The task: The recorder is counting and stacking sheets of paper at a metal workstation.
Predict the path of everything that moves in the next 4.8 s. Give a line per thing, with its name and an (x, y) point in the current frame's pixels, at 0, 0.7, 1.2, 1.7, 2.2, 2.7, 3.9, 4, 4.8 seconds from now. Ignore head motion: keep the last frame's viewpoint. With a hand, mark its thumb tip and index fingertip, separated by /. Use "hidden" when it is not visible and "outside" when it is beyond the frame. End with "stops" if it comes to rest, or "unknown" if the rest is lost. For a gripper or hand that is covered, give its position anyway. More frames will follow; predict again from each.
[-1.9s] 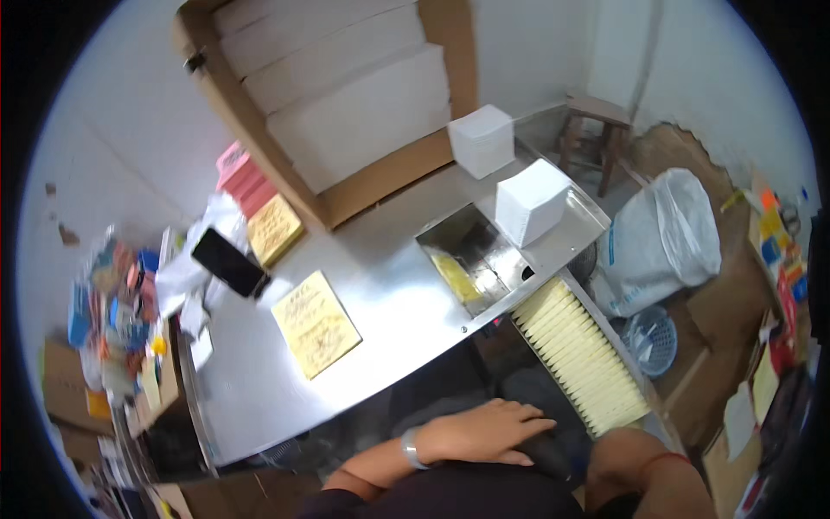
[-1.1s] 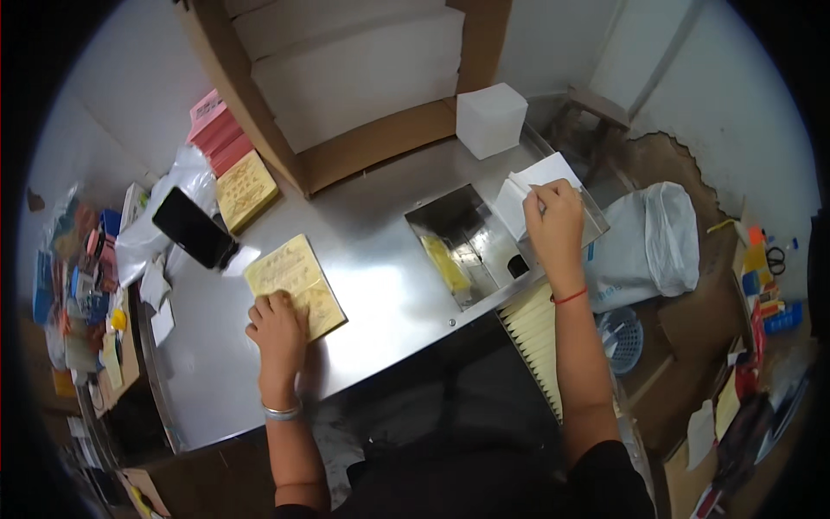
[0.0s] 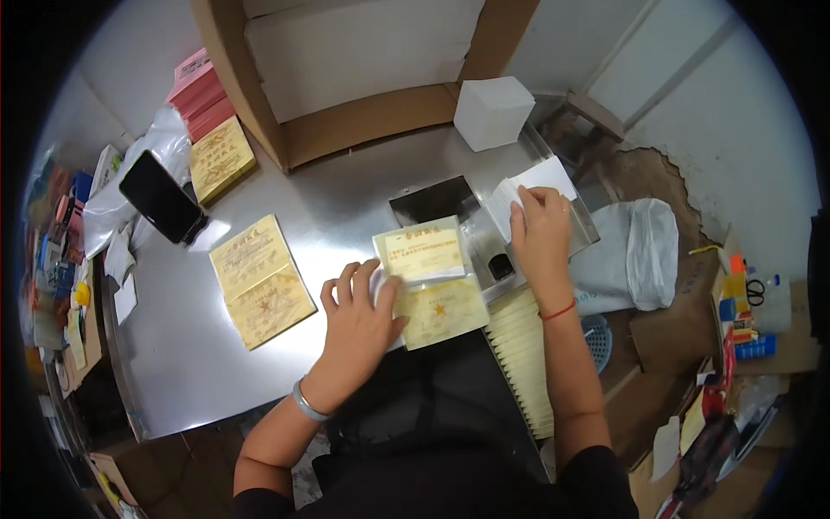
yellow printed wrapper: (431, 283) (405, 275) (387, 231) hidden hidden hidden hidden hidden hidden
left hand: (385, 311)/(401, 276) (420, 295)/(395, 257) (395, 306)/(435, 266) (415, 296)/(390, 249) (411, 289)/(390, 240) (439, 312)/(419, 260) (395, 308)/(347, 263) (378, 305)/(326, 258) (270, 309)/(255, 297)
right hand: (519, 205)/(523, 187) (528, 201)/(528, 183) (372, 291)/(376, 278) (375, 227)/(384, 213) (370, 271)/(373, 273) (362, 285)/(368, 296) (381, 277)/(385, 283) (405, 263)/(409, 271) (534, 197)/(529, 186)

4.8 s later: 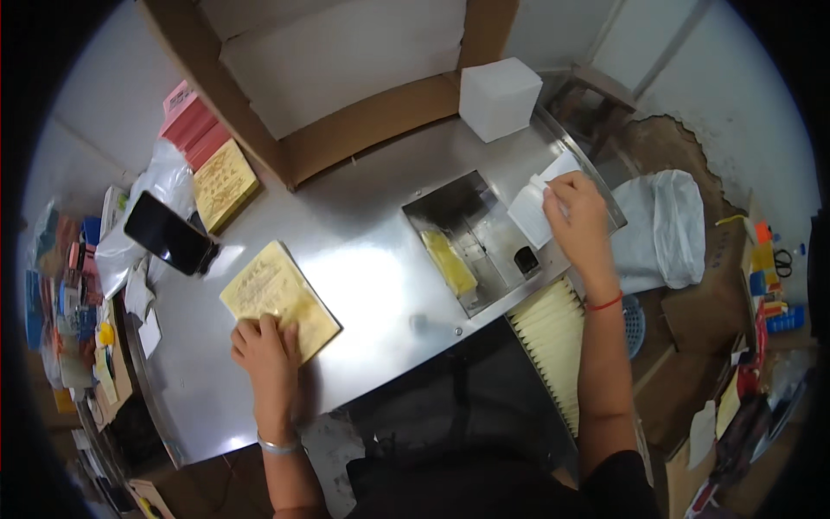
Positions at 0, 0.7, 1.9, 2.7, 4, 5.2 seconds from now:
yellow printed wrapper: (280, 302) (423, 287) (457, 242) (500, 241) hidden hidden
yellow printed wrapper: hidden (281, 306) (281, 306) (277, 311) (438, 294) (451, 245)
small bunch of white sheets: (556, 178) (414, 299) hidden hidden hidden hidden
small bunch of white sheets: hidden hidden hidden (565, 192) (427, 297) hidden
left hand: (289, 333)/(273, 323) (418, 330)/(411, 304) (303, 284)/(268, 256) (278, 323)/(251, 290) (423, 330)/(417, 315) (451, 351)/(459, 317)
right hand: (551, 199)/(545, 187) (431, 290)/(415, 279) (453, 256)/(465, 250) (554, 214)/(555, 191) (486, 270)/(472, 257) (461, 253)/(459, 249)

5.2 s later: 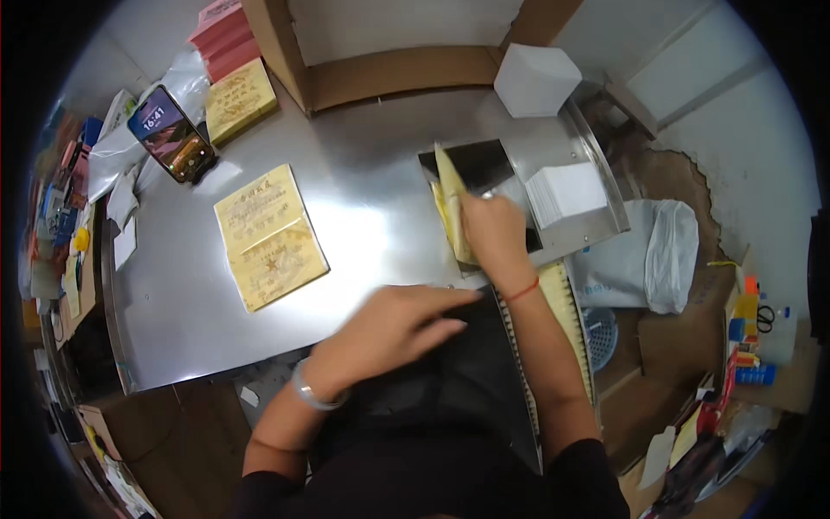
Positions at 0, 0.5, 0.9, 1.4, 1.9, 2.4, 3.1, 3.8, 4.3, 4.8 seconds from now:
yellow printed wrapper: (454, 205) (512, 236) (512, 236) hidden hidden hidden hidden hidden hidden hidden
yellow printed wrapper: (270, 236) (270, 229) (440, 252) (423, 246) (437, 251) (467, 202) (509, 239) hidden hidden hidden
yellow printed wrapper: hidden hidden (274, 234) (274, 234) (274, 234) (274, 234) (271, 227) (420, 239) (422, 252) (431, 242)
small bunch of white sheets: hidden (568, 185) (570, 192) (422, 236) hidden hidden hidden hidden hidden hidden
small bunch of white sheets: hidden hidden hidden hidden hidden hidden (571, 196) (406, 250) (411, 235) hidden
left hand: (436, 310)/(451, 275) (272, 258)/(258, 244) (415, 291)/(423, 261) (408, 286)/(417, 270) (431, 292)/(426, 248) (416, 316)/(427, 275) (262, 258)/(250, 242) (406, 285)/(403, 256) (414, 294)/(389, 206) (424, 280)/(417, 238)
right hand: (461, 217)/(460, 213) (556, 203)/(555, 194) (559, 212)/(557, 189) (536, 218)/(527, 199) (560, 219)/(558, 191) (471, 222)/(475, 223) (542, 203)/(547, 195) (428, 258)/(416, 232) (423, 264)/(408, 247) (547, 217)/(551, 205)

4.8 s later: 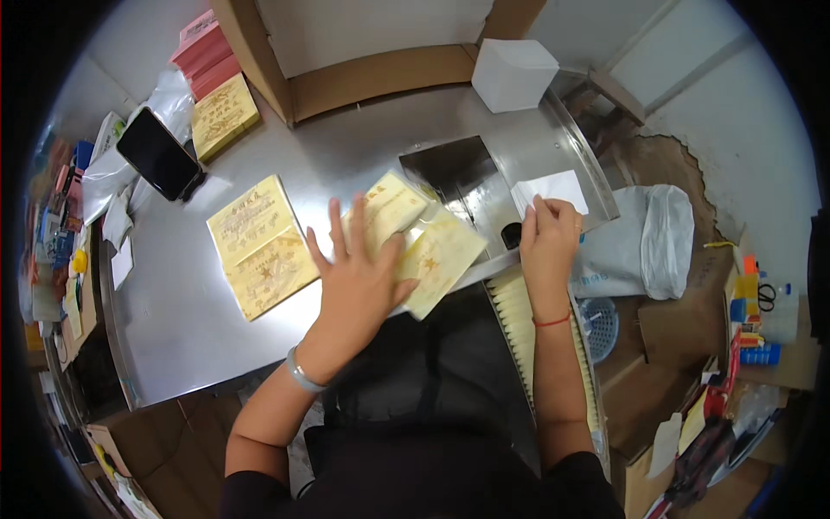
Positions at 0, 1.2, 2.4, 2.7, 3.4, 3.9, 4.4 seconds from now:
yellow printed wrapper: (263, 247) hidden (417, 241) (413, 244) (443, 256) (451, 257) (429, 214)
small bunch of white sheets: hidden hidden (414, 302) (393, 251) hidden hidden hidden
left hand: (412, 281)/(403, 238) (280, 231)/(258, 187) (387, 292)/(386, 247) (409, 284)/(399, 257) (428, 299)/(423, 260) (420, 300)/(426, 265) (457, 317)/(489, 278)
right hand: (535, 210)/(538, 197) (466, 171)/(484, 165) (434, 303)/(410, 286) (411, 250)/(398, 236) (556, 215)/(555, 195) (562, 214)/(563, 190) (433, 241)/(432, 234)

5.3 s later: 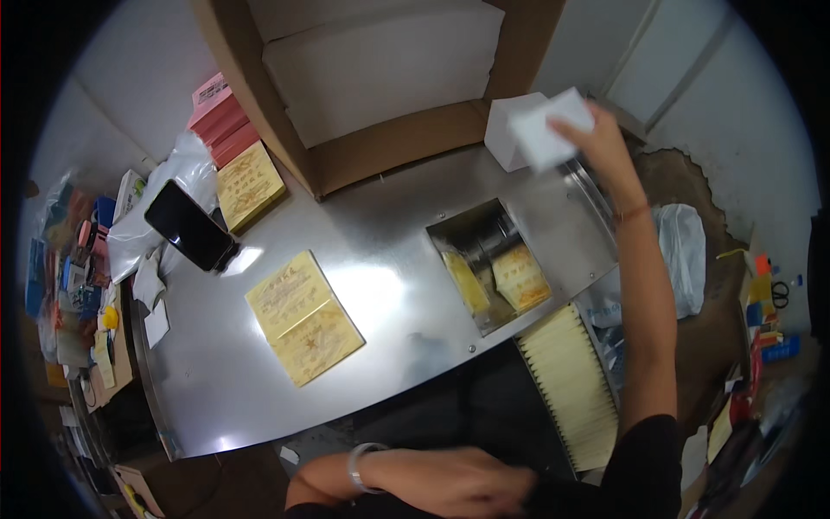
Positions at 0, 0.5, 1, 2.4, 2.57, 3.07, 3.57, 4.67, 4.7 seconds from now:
yellow printed wrapper: (303, 318) (312, 306) (392, 305) (454, 304) (458, 301) (523, 296) (523, 296) hidden hidden
yellow printed wrapper: hidden hidden (302, 321) (302, 321) (302, 321) (312, 312) (448, 318) (459, 302) (459, 303)
stack of white sheets: (508, 134) (523, 132) (571, 246) stops
small bunch of white sheets: hidden hidden hidden hidden hidden (585, 214) (568, 246) hidden hidden
left hand: (499, 516)/(498, 501) (331, 339)/(305, 305) (421, 333)/(402, 320) (440, 337)/(442, 301) (459, 338)/(470, 298) (340, 337)/(308, 305) (451, 342)/(444, 317) (441, 347)/(450, 306) (436, 344)/(447, 300)
right hand: (551, 127)/(556, 121) (521, 97)/(537, 97) (585, 215)/(582, 199) (507, 329)/(487, 312) (469, 314)/(461, 302) (565, 234)/(564, 220) (561, 267)/(554, 242) (536, 288)/(525, 268) (515, 296)/(502, 278)

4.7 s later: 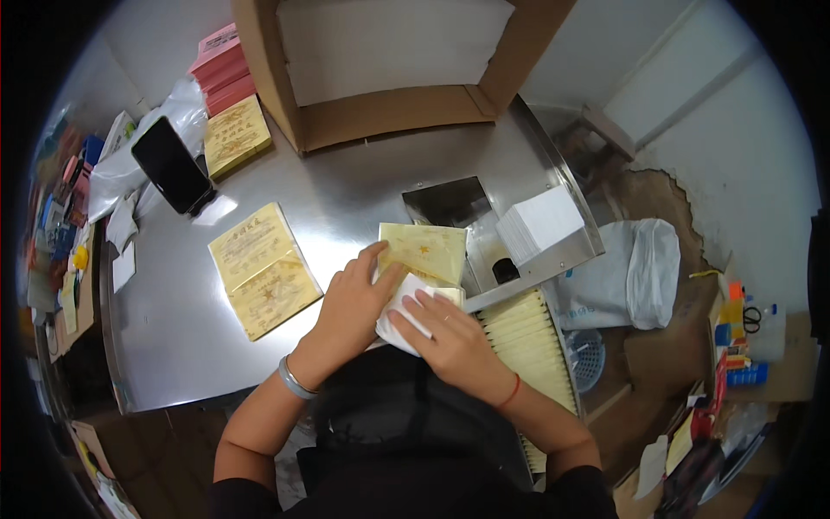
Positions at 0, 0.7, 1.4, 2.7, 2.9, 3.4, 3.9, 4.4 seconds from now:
yellow printed wrapper: (420, 272) (491, 270) hidden hidden hidden hidden hidden hidden
yellow printed wrapper: (265, 270) (269, 263) (401, 291) (440, 238) (494, 267) (494, 267) hidden hidden
yellow printed wrapper: hidden hidden (264, 268) (264, 268) (251, 266) (393, 278) (404, 283) (407, 266)
small bunch of white sheets: hidden (548, 213) (413, 301) hidden hidden hidden hidden hidden
small bunch of white sheets: hidden hidden hidden hidden (548, 216) (421, 305) (410, 285) hidden
left hand: (392, 312)/(407, 268) (280, 287)/(255, 259) (384, 321)/(388, 282) (366, 310)/(349, 274) (261, 290)/(247, 277) (385, 334)/(393, 289) (398, 322)/(401, 290) (437, 295)/(416, 254)
right hand: (477, 270)/(466, 249) (525, 228)/(528, 216) (413, 317)/(404, 294) (456, 250)/(455, 245) (519, 235)/(523, 225) (445, 321)/(424, 305) (525, 241)/(524, 227) (538, 239)/(538, 215)

